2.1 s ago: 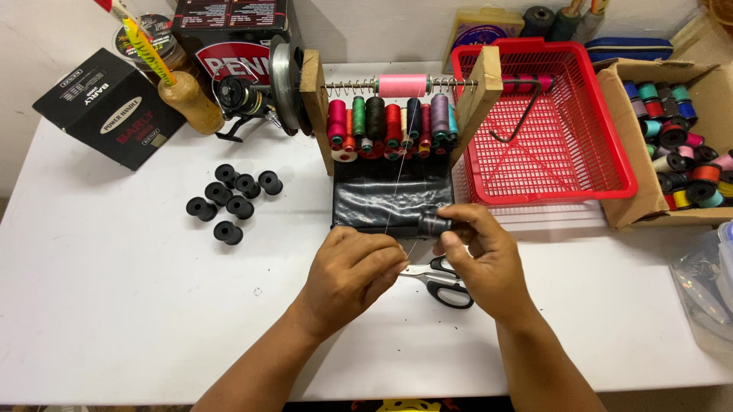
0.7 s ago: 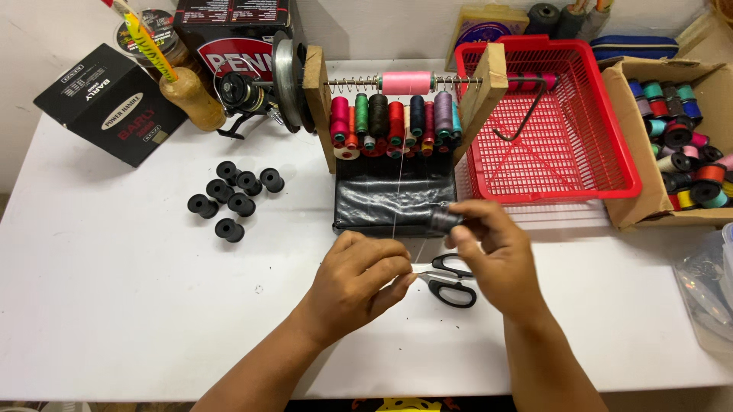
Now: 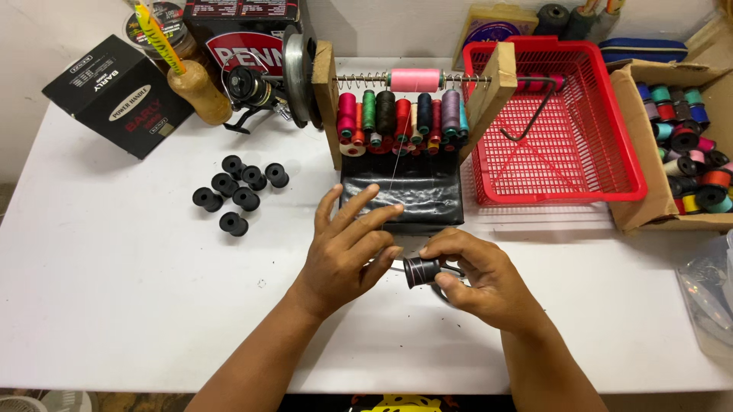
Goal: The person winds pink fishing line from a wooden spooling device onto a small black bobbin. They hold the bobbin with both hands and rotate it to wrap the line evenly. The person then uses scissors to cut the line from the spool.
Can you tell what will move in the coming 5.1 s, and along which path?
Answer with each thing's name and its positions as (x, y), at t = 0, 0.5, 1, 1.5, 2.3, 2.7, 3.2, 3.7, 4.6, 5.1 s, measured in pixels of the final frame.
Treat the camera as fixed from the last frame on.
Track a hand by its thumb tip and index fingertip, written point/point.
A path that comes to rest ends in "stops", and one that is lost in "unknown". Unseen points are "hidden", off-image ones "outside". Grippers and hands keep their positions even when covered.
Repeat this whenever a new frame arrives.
small black bobbin with pink line: (421, 271) (456, 231) (465, 230) (428, 227) (459, 243) (456, 211) (411, 277) (470, 238) (420, 239) (409, 268)
left hand: (403, 247)/(391, 248) (417, 259)/(424, 238) (410, 249)/(416, 242) (404, 256)/(400, 254) (415, 255)/(416, 228) (411, 280)/(407, 280) (380, 229)/(375, 229) (425, 270)/(423, 228) (381, 243)/(377, 242) (384, 228)/(379, 226)
right hand: (435, 275)/(423, 255) (474, 242)/(464, 219) (490, 231)/(472, 211) (437, 239)/(435, 215) (479, 245)/(465, 222) (464, 221)/(465, 201) (423, 285)/(412, 264) (492, 247)/(477, 223) (430, 250)/(425, 230) (417, 277)/(409, 259)

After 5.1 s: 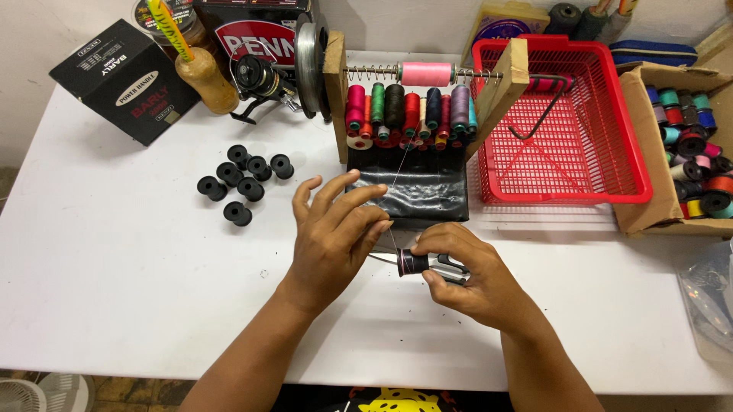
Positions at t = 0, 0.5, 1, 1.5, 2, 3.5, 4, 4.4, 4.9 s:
small black bobbin with pink line: (413, 262) (462, 232) (441, 220) (414, 264) (461, 235) (448, 243) (466, 207) (482, 203) (461, 203)
left hand: (390, 221)/(385, 219) (416, 244)/(415, 244) (412, 246)/(407, 246) (397, 225)/(392, 226) (422, 252)/(415, 240) (409, 238)/(408, 234) (423, 259)/(423, 257) stops
right hand: (422, 272)/(413, 254) (480, 245)/(474, 219) (450, 233)/(449, 207) (425, 274)/(414, 252) (478, 245)/(465, 220) (465, 254)/(456, 229) (487, 209)/(475, 192) (512, 198)/(485, 188) (480, 205)/(469, 190)

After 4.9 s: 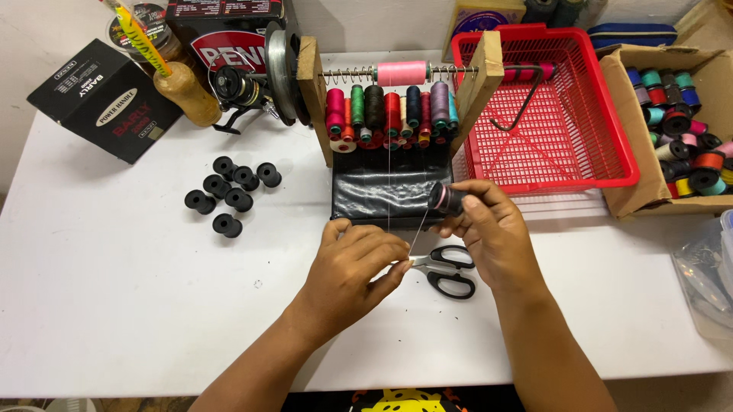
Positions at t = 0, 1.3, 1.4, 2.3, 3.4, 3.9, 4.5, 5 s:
small black bobbin with pink line: (447, 199) (471, 201) (463, 197) (403, 265) (398, 253) (423, 267) (431, 216) (402, 266)
left hand: (409, 260)/(409, 259) (413, 261)/(416, 251) (413, 265)/(416, 258) (381, 230)/(380, 229) (374, 232)/(372, 231) (387, 233)/(385, 233) (400, 261)/(398, 259) (376, 226)/(374, 225)
right hand: (466, 200)/(455, 186) (490, 212)/(483, 191) (478, 204)/(476, 184) (415, 278)/(407, 261) (410, 266)/(403, 241) (441, 273)/(431, 250) (439, 224)/(438, 204) (414, 273)/(404, 253)

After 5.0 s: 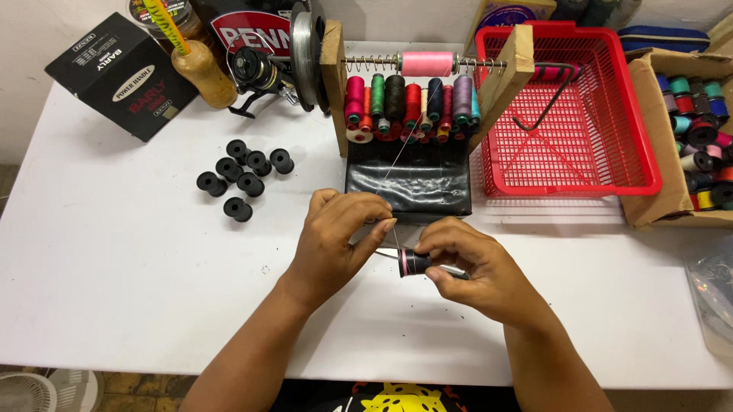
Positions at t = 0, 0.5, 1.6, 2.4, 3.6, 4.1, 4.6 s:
small black bobbin with pink line: (415, 262) (478, 205) (445, 254) (423, 235) (441, 217) (407, 255) (420, 276)
left hand: (392, 220)/(391, 218) (427, 258)/(431, 246) (412, 234)/(414, 229) (396, 237)/(398, 235) (406, 255)/(406, 252) (378, 215)/(380, 201) (391, 213)/(394, 199)
right hand: (427, 270)/(418, 249) (492, 215)/(487, 194) (463, 258)/(454, 237) (433, 244)/(429, 223) (448, 228)/(446, 206) (415, 265)/(408, 245) (435, 280)/(422, 260)

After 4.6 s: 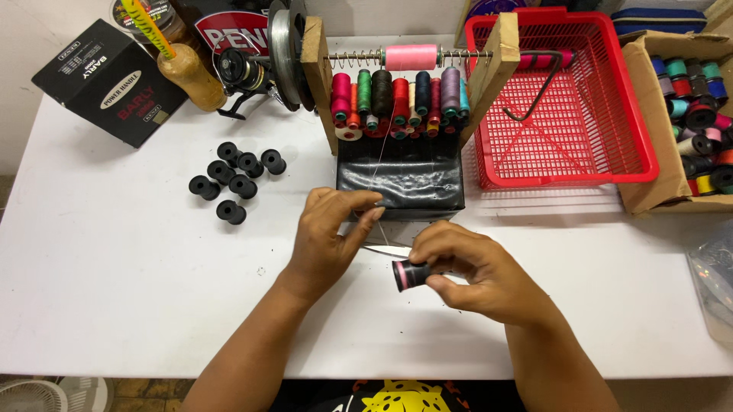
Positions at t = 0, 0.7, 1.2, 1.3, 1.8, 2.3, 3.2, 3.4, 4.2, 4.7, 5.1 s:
small black bobbin with pink line: (411, 274) (432, 217) (412, 265) (419, 266) (464, 199) (407, 260) (431, 218) (407, 241) (472, 218) (405, 244) (405, 269)
left hand: (381, 212)/(382, 197) (398, 251)/(399, 247) (388, 223)/(388, 221) (390, 223)/(391, 221) (418, 266)/(418, 263) (383, 229)/(380, 229) (403, 260)/(401, 258) (382, 238)/(381, 237) (419, 253)/(417, 249) (383, 238)/(383, 238) (384, 222)/(383, 223)
right hand: (426, 278)/(413, 258) (442, 224)/(439, 203) (427, 269)/(414, 251) (437, 268)/(423, 248) (474, 199)/(472, 182) (421, 265)/(411, 248) (438, 226)/(435, 204) (417, 249)/(411, 228) (489, 226)/(481, 203) (417, 253)/(409, 232) (421, 276)/(410, 257)

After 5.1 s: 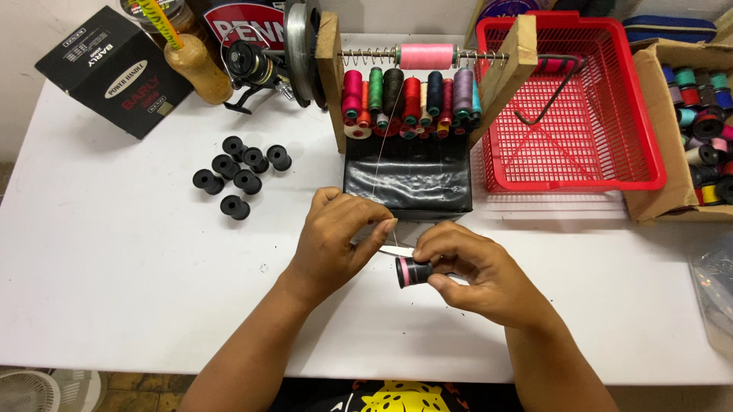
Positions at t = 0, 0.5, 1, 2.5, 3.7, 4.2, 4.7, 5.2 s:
small black bobbin with pink line: (413, 270) (468, 205) (409, 263) (417, 274) (417, 250) (440, 230) (433, 227) (434, 227)
left hand: (393, 222)/(392, 223) (423, 264)/(420, 263) (384, 223)/(385, 224) (393, 224)/(391, 223) (401, 237)/(403, 236) (415, 237)/(421, 224) (415, 234)/(420, 226) (417, 235)/(420, 235)
right hand: (429, 277)/(418, 258) (480, 208)/(476, 191) (424, 270)/(413, 251) (433, 278)/(420, 259) (426, 254)/(420, 236) (461, 232)/(448, 215) (438, 237)/(430, 211) (438, 237)/(430, 214)

